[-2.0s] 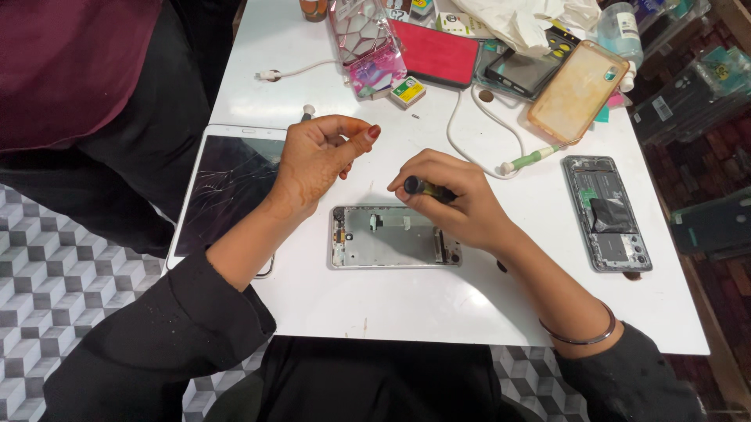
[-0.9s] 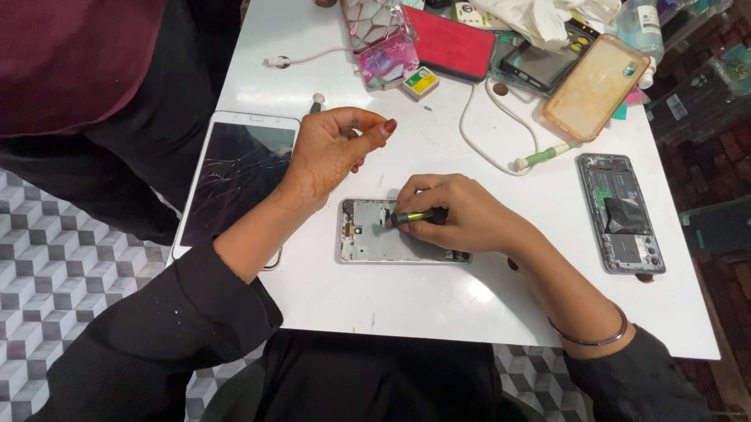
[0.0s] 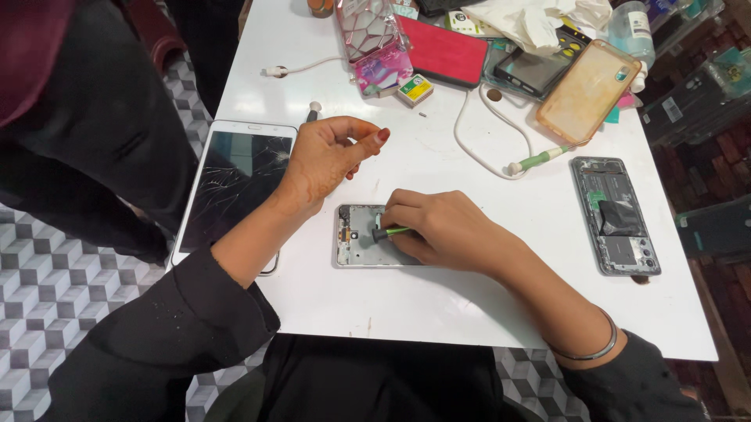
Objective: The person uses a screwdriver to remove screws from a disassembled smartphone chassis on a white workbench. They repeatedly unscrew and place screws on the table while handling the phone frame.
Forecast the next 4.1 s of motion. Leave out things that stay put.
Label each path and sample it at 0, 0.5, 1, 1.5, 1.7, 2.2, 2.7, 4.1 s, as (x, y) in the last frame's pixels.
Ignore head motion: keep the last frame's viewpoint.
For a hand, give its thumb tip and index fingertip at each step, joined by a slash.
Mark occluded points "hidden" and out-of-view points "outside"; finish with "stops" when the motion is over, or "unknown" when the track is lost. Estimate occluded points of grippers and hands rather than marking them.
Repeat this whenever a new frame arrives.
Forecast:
green and black screwdriver: (395, 231) (390, 217) (398, 202) (392, 197) (399, 197) (409, 205) (422, 184) (414, 200)
left hand: (389, 138)/(381, 141) (389, 142)/(382, 143) (365, 180)/(358, 174) (352, 229)/(339, 202) (353, 232)/(340, 201) stops
right hand: (397, 241)/(389, 228) (390, 228)/(389, 215) (394, 214)/(388, 196) (387, 208)/(383, 191) (399, 209)/(388, 193) (415, 214)/(399, 202) (421, 190)/(413, 179) (412, 213)/(406, 200)

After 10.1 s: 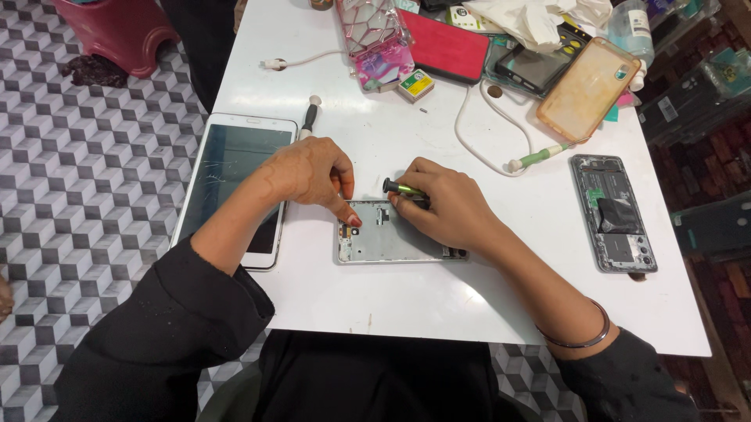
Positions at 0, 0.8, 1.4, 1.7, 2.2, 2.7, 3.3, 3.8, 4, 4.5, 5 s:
green and black screwdriver: (405, 190) outside (492, 8) (497, 5) hidden hidden hidden outside (532, 42) (529, 38) (506, 71)
white cloth bag: (533, 18) (533, 18) (533, 18) outside outside outside outside outside (504, 9) (517, 19) (541, 34)
left hand: (352, 232)/(339, 201) outside outside outside outside outside outside outside (462, 16)/outside (443, 227)/(436, 179) (357, 191)/(363, 175)
right hand: (395, 202)/(398, 197) (494, 2)/outside (512, 16)/(500, 11) outside outside outside outside (593, 15)/outside (521, 58)/(524, 34) (513, 33)/(530, 32) unknown

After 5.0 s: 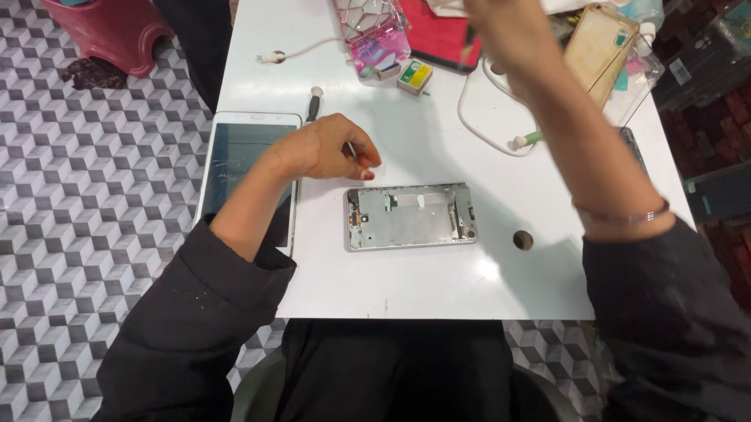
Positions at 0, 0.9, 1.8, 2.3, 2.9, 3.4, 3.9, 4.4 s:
green and black screwdriver: (515, 46) (459, 133) (444, 146) (411, 157) (416, 157) (416, 152) (420, 152) (423, 150)
left hand: (366, 180)/(371, 164) (371, 218)/(348, 188) (372, 221)/(349, 191) (390, 212)/(382, 183) (400, 195)/(400, 180) (394, 212)/(393, 183) (387, 218)/(392, 187) (388, 220)/(393, 187)

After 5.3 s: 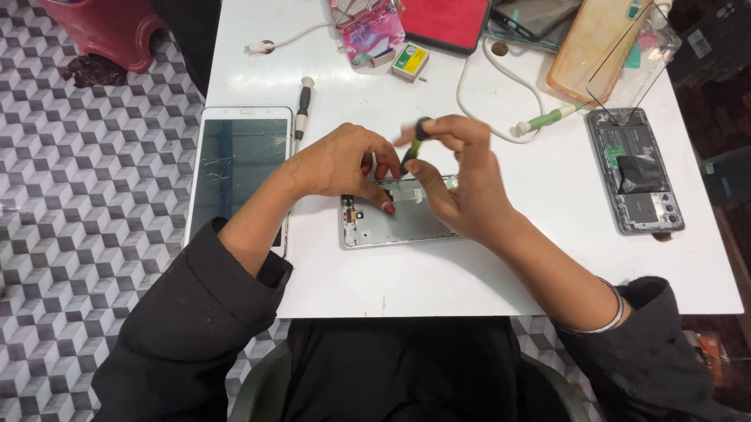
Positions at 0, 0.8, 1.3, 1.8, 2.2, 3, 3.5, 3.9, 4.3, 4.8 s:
green and black screwdriver: (413, 149) (414, 144) (492, 92) (467, 98) (471, 92) (463, 98) (447, 122) (444, 123) stops
silver phone chassis: (406, 212) (404, 216) (400, 211) (404, 192) (391, 195) (385, 213) (390, 218) stops
left hand: (386, 213)/(393, 182) (391, 222)/(381, 185) (402, 224)/(389, 152) (413, 202)/(450, 166) (407, 204)/(369, 148) (416, 253)/(399, 182) (392, 266)/(397, 181) stops
right hand: (412, 160)/(434, 127) (396, 168)/(434, 110) (485, 109)/(509, 42) (464, 119)/(476, 63) (464, 113)/(480, 59) (459, 113)/(499, 46) (429, 161)/(463, 75) (423, 160)/(460, 76) stops

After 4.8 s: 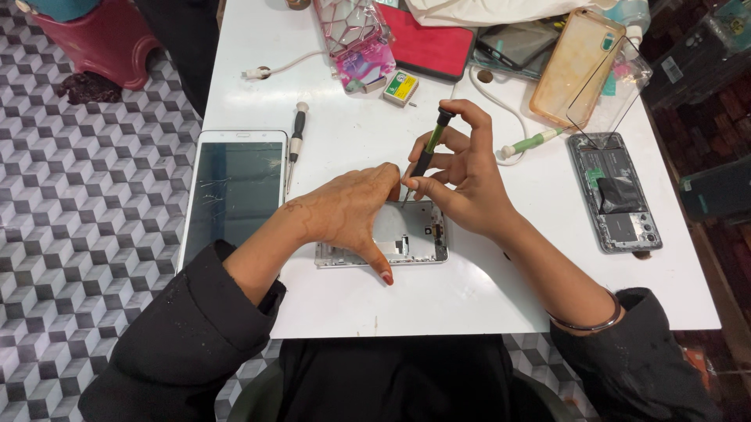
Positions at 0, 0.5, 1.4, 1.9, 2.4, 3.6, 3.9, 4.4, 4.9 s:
green and black screwdriver: (429, 148) (424, 166) (426, 173) (420, 171) (420, 171) (413, 172) (413, 176) (415, 178) (419, 174)
left hand: (387, 283)/(387, 200) (388, 283)/(407, 185) (394, 285)/(400, 201) (393, 282)/(394, 206) (391, 284)/(400, 203) (391, 279)/(400, 206) (390, 279)/(400, 209) (389, 278)/(400, 198) (391, 281)/(397, 211)
right hand: (411, 182)/(444, 105) (411, 195)/(436, 138) (428, 188)/(440, 148) (419, 188)/(432, 148) (415, 194)/(429, 155) (415, 191)/(420, 152) (414, 195)/(422, 157) (419, 189)/(422, 159) (417, 191)/(430, 158)

